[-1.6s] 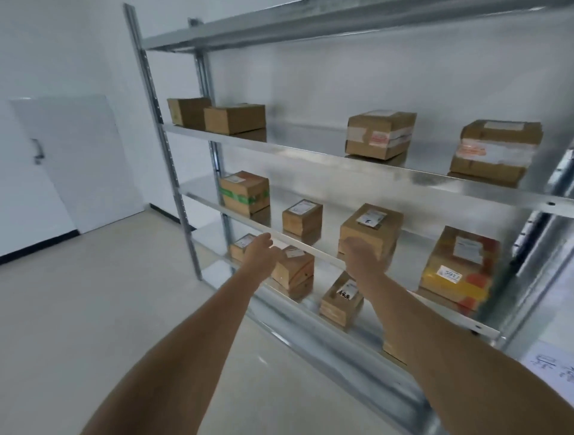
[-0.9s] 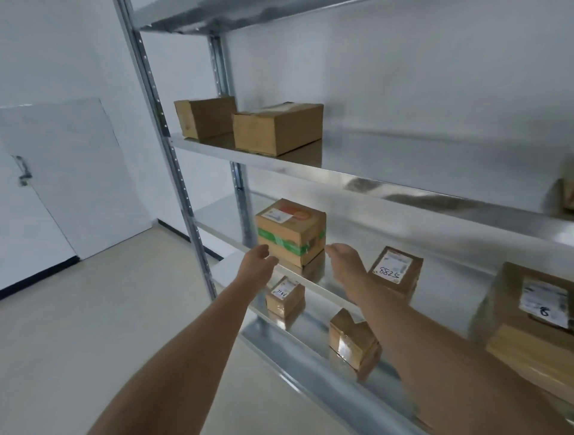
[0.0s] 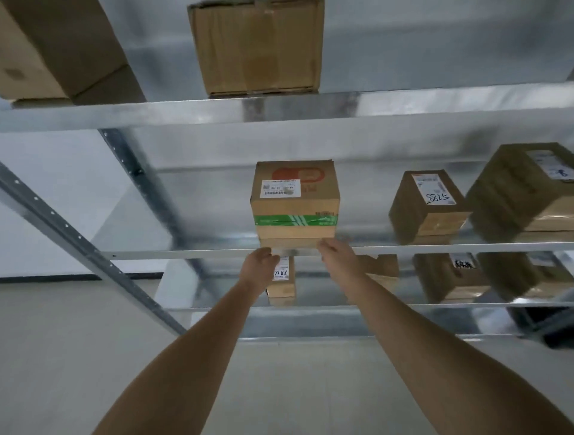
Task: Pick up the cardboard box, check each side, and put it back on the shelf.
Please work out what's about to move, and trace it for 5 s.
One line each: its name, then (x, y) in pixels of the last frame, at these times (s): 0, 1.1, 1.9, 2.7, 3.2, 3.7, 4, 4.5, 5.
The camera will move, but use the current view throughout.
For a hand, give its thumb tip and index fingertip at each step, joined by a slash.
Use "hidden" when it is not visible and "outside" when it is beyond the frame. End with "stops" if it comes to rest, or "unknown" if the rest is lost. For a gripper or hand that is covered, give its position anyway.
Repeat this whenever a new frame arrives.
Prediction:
left hand: (273, 259)/(275, 257) (273, 282)/(274, 280) (272, 291)/(268, 279) (270, 290)/(267, 279) (269, 291)/(267, 279) (265, 287)/(263, 285) (267, 285)/(270, 282) (272, 288)/(271, 282) (271, 289)/(270, 281)
right hand: (319, 242)/(314, 246) (284, 278)/(289, 275) (284, 289)/(290, 278) (286, 287)/(290, 278) (293, 282)/(290, 278) (289, 288)/(289, 278) (289, 289)/(288, 281) (288, 291)/(289, 279) (292, 285)/(289, 281)

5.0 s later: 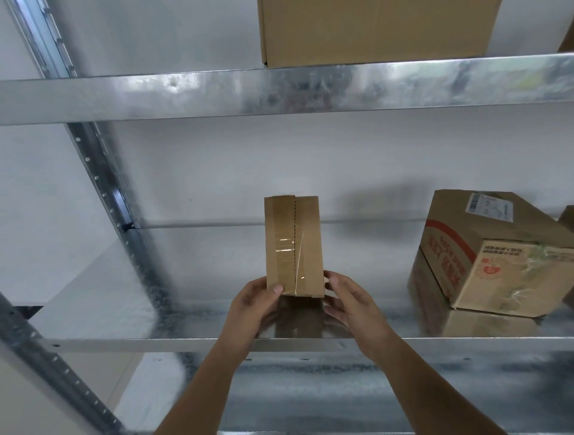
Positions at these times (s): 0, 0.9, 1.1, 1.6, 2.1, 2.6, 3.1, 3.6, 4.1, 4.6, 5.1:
small cardboard box with white label marked 7786: (294, 247) (297, 252) (296, 253) (296, 253) (298, 253) (298, 251) (299, 251) (299, 253) (299, 256) (299, 275) (299, 273)
left hand: (282, 287)/(279, 277) (285, 289)/(280, 274) (282, 289)/(276, 272) (279, 287)/(278, 273) (266, 285)/(262, 282) (284, 288)/(276, 270) (282, 290)/(280, 272) (284, 294)/(280, 274) (268, 288)/(285, 274) (262, 263)/(277, 255) (265, 263)/(282, 265)
right hand: (330, 279)/(321, 274) (329, 285)/(328, 273) (327, 288)/(327, 275) (336, 281)/(326, 276) (323, 284)/(323, 276) (326, 290)/(323, 278) (325, 290)/(322, 279) (323, 287)/(321, 271) (333, 264)/(317, 276) (325, 256)/(308, 262) (325, 254)/(307, 264)

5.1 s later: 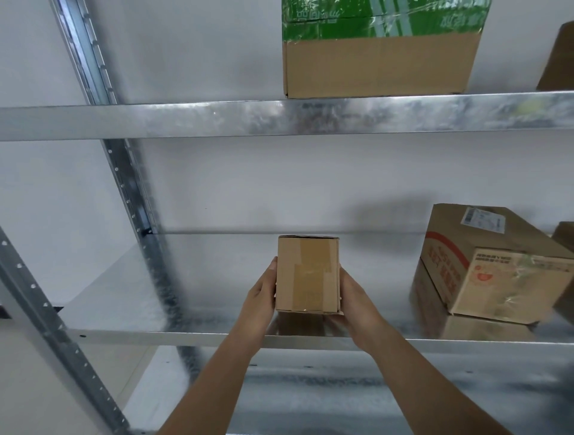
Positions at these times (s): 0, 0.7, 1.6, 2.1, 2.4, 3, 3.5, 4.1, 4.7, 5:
small cardboard box with white label marked 7786: (308, 274) (299, 265) (303, 261) (300, 261) (303, 260) (297, 273) (299, 282) stops
left hand: (277, 264)/(292, 266) (271, 258)/(288, 261) (270, 262)/(276, 259) (266, 264)/(278, 262) (268, 263)/(281, 263) (260, 269)/(285, 272) (273, 266)/(291, 278) (298, 257)/(296, 273) (295, 259)/(297, 272) (294, 255)/(294, 273)
right hand: (332, 257)/(314, 267) (315, 309)/(321, 260) (332, 231)/(315, 256) (328, 243)/(316, 271) (331, 243)/(319, 268) (308, 255)/(316, 251) (305, 267)/(310, 260) (297, 256)/(304, 269) (304, 261)/(302, 264) (299, 260)/(304, 272)

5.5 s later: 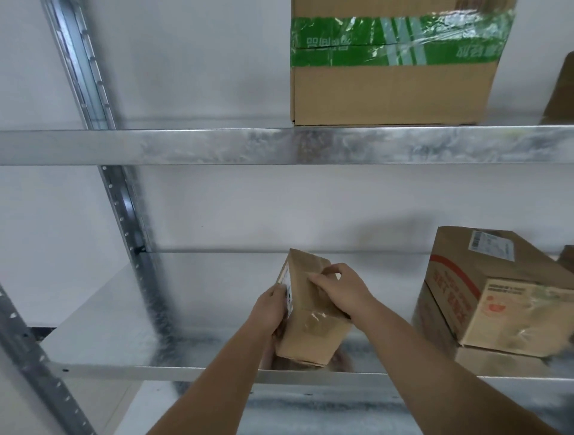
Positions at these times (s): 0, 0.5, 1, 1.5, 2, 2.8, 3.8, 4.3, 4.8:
small cardboard box with white label marked 7786: (311, 309) (305, 313) (302, 313) (301, 313) (299, 309) (308, 318) (309, 315) (309, 316) (308, 306)
left hand: (281, 285)/(297, 295) (302, 280)/(304, 288) (297, 281)/(302, 291) (297, 284)/(301, 291) (285, 279)/(290, 286) (298, 294)/(303, 310) (301, 296)/(307, 306) (301, 295)/(306, 307) (285, 291)/(271, 277)
right hand: (309, 271)/(320, 270) (308, 279)/(304, 290) (306, 279)/(301, 289) (306, 283)/(301, 287) (317, 271)/(302, 287) (306, 293)/(319, 299) (316, 295)/(315, 295) (313, 291)/(315, 296) (334, 278)/(326, 281)

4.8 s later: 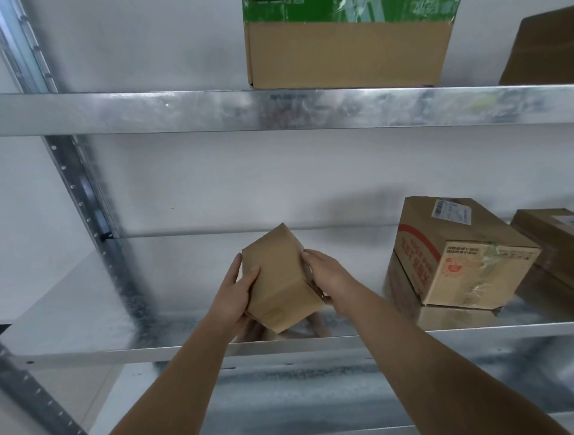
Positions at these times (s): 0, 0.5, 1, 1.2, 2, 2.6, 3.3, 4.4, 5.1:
small cardboard box with white label marked 7786: (282, 279) (276, 285) (278, 284) (278, 285) (275, 271) (281, 275) (282, 273) (282, 274) (270, 237)
left hand: (258, 266)/(244, 254) (270, 254)/(280, 268) (275, 261)/(279, 274) (275, 263)/(278, 274) (271, 244)/(274, 257) (269, 233)/(267, 253) (281, 238)/(276, 254) (244, 287)/(255, 292) (232, 219)/(257, 227)
right hand: (305, 251)/(298, 255) (280, 257)/(299, 253) (283, 259)/(279, 268) (284, 263)/(279, 268) (278, 255)/(280, 259) (292, 224)/(283, 248) (281, 239)/(285, 257) (308, 286)/(295, 288) (307, 214)/(287, 236)

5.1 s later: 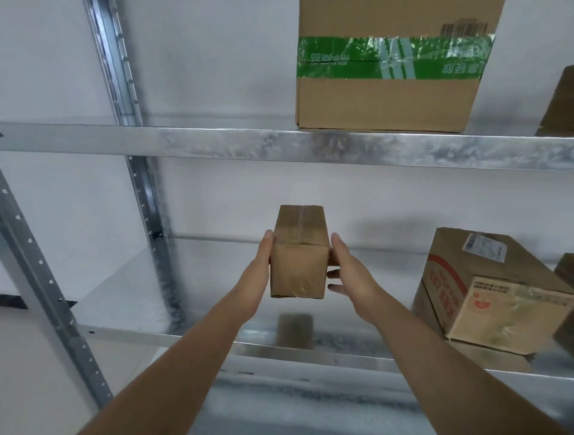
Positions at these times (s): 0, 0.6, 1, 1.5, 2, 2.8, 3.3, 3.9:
small cardboard box with white label marked 7786: (300, 251) (301, 290) (298, 288) (299, 288) (298, 288) (299, 293) (306, 296) (304, 289)
left hand: (268, 232)/(289, 241) (297, 251)/(294, 274) (298, 255)/(297, 274) (299, 258)/(296, 273) (295, 251)/(296, 273) (276, 297)/(287, 300) (272, 284)/(293, 292) (267, 279)/(291, 290)
right hand: (335, 234)/(315, 252) (308, 250)/(308, 280) (302, 254)/(305, 280) (305, 257)/(306, 281) (303, 251)/(302, 278) (301, 306)/(290, 273) (336, 289)/(317, 299) (338, 289)/(319, 294)

